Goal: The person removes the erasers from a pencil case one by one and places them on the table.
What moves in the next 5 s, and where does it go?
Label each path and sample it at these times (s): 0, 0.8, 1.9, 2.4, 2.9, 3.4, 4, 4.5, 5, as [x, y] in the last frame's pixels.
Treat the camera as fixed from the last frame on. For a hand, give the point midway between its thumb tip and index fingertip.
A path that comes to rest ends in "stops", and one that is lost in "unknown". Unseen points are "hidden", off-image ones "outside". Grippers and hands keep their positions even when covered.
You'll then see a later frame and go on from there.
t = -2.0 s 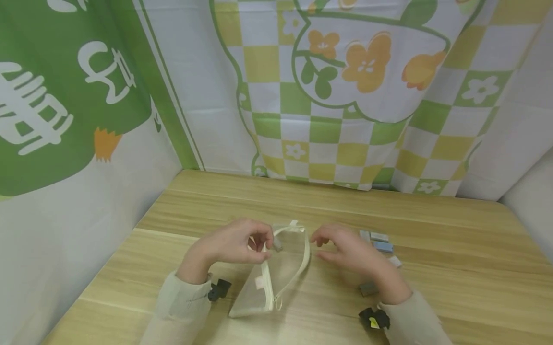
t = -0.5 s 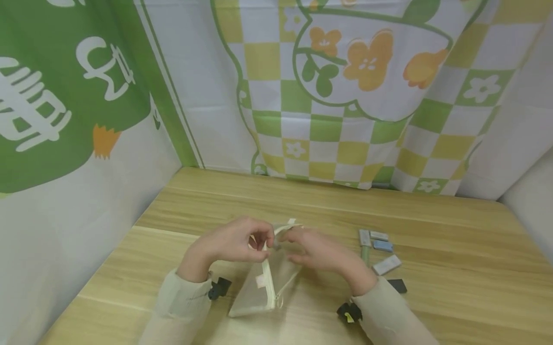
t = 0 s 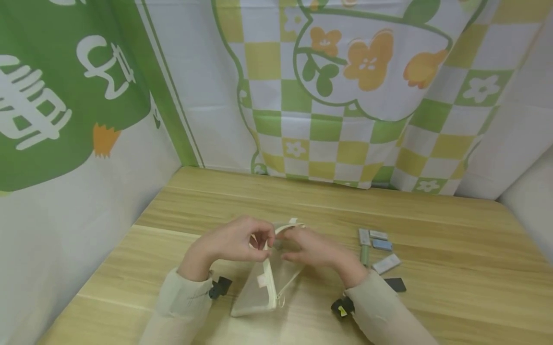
small gray eraser: [278, 245] hidden [278, 250] [279, 253] [281, 254] [280, 256] [280, 256] [283, 258] [287, 257]
right hand: [271, 245] [270, 249] [269, 249] [271, 253] [272, 254] [272, 255] [272, 256] [274, 255] [278, 256]

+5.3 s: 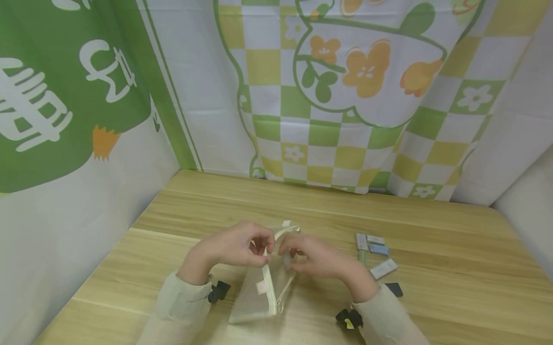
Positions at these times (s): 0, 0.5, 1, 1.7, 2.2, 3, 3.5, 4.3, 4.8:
small gray eraser: [287, 260] [293, 259] [301, 258] [313, 259] [320, 258] [340, 256] [347, 256] [359, 257] [370, 257]
right hand: [277, 258] [283, 256] [291, 255] [302, 256] [310, 256] [329, 254] [336, 254] [347, 256] [357, 254]

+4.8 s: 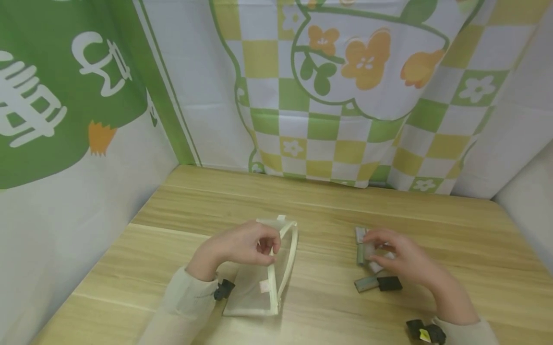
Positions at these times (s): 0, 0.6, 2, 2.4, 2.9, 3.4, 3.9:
small gray eraser: [369, 252] [383, 252] [402, 258] [404, 263] [405, 266] stops
right hand: [356, 249] [370, 249] [389, 256] [389, 261] [390, 265] stops

